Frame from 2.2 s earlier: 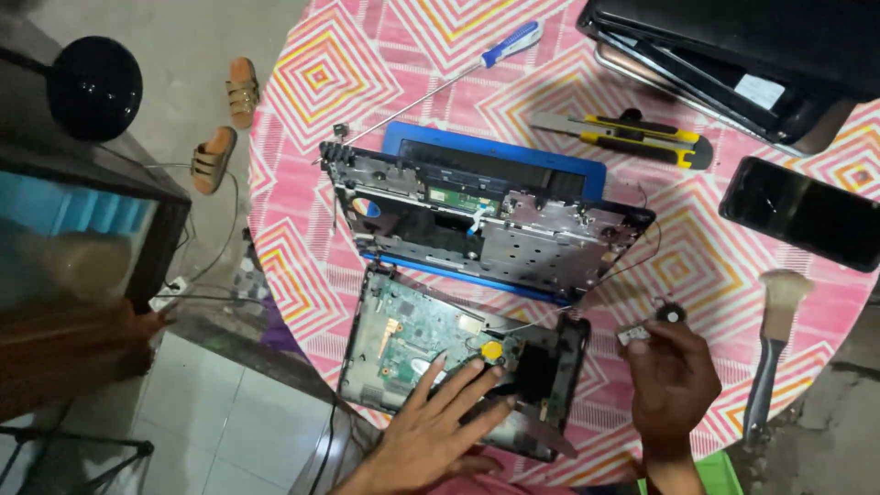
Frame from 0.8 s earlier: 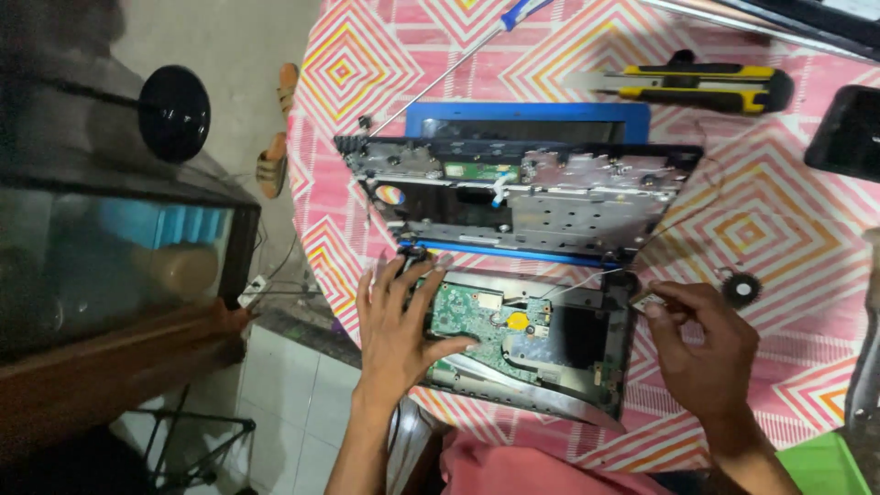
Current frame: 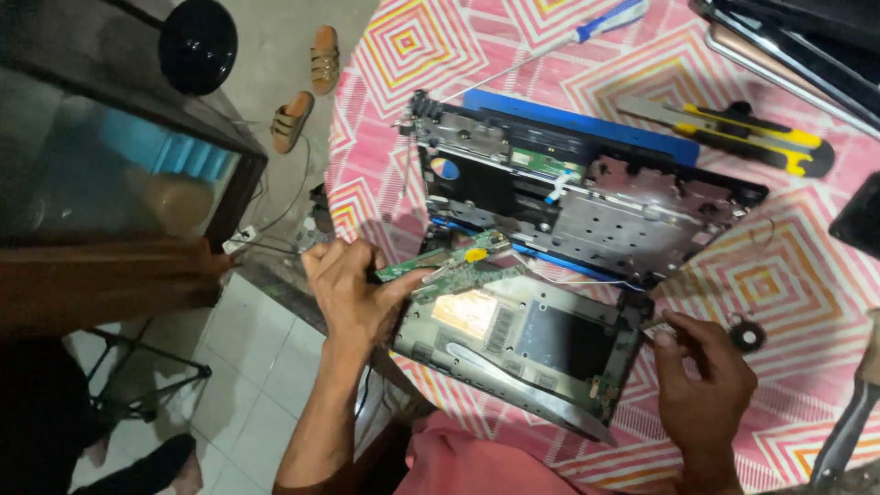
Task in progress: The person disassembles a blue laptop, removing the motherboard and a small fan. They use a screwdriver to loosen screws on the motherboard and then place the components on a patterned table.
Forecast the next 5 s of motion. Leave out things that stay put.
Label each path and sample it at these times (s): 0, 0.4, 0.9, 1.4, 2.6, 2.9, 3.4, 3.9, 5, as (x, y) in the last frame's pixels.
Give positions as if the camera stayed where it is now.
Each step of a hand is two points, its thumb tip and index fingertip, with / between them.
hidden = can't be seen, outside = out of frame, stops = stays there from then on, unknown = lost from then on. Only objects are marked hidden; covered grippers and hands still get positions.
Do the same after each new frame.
green laptop motherboard: (447, 265) (469, 287) (460, 313) (392, 236) (427, 239) (436, 259) (443, 261) (442, 268) (449, 267)
small white-labelled circuit card: (660, 333) (664, 327) (669, 337) hidden (587, 197) (582, 201) (583, 193) (585, 206) (590, 208)
left hand: (432, 273)/(369, 280) (422, 251)/(390, 276) (337, 228)/(408, 203) outside/(500, 120) (457, 21)/(535, 149) (497, 22)/(555, 146) (531, 17)/(566, 151) (546, 25)/(570, 160) (555, 24)/(575, 160)
right hand: (664, 334)/(667, 315) (672, 332)/(679, 310) (678, 336)/(691, 328) (867, 447)/(832, 411) (592, 231)/(617, 182) (576, 232)/(603, 200) (592, 228)/(609, 195) (591, 240)/(608, 214) (592, 235)/(615, 210)

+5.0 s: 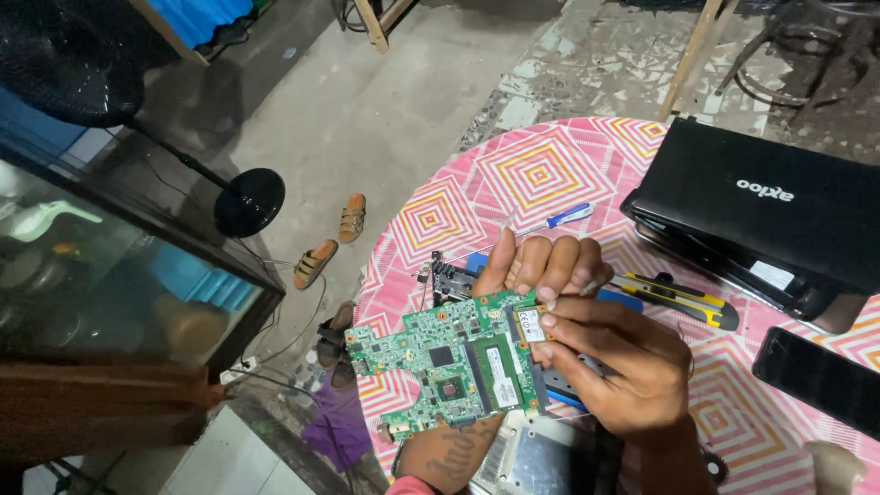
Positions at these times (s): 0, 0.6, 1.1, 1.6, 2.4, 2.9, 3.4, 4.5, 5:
green laptop motherboard: (445, 364) (445, 368) (445, 367) (443, 349) (449, 356) (452, 374) (443, 393) (469, 372) (469, 366)
small white-labelled circuit card: (532, 325) (530, 323) (529, 324) (524, 328) (519, 329) (525, 327) (513, 331) stops
left hand: (503, 230)/(518, 295) (501, 229)/(517, 295) (511, 231)/(518, 296) (466, 229)/(483, 300) (487, 233)/(501, 306) (507, 234)/(517, 307) (494, 242)/(508, 318) (497, 244)/(509, 322) (501, 254)/(520, 307)
right hand: (536, 342)/(545, 325) (538, 339)/(542, 325) (537, 342)/(541, 328) (534, 341)/(536, 330) (540, 349)/(525, 338) (545, 344)/(533, 334) (530, 344)/(518, 339) (524, 358)/(545, 320) (523, 341)/(530, 306)

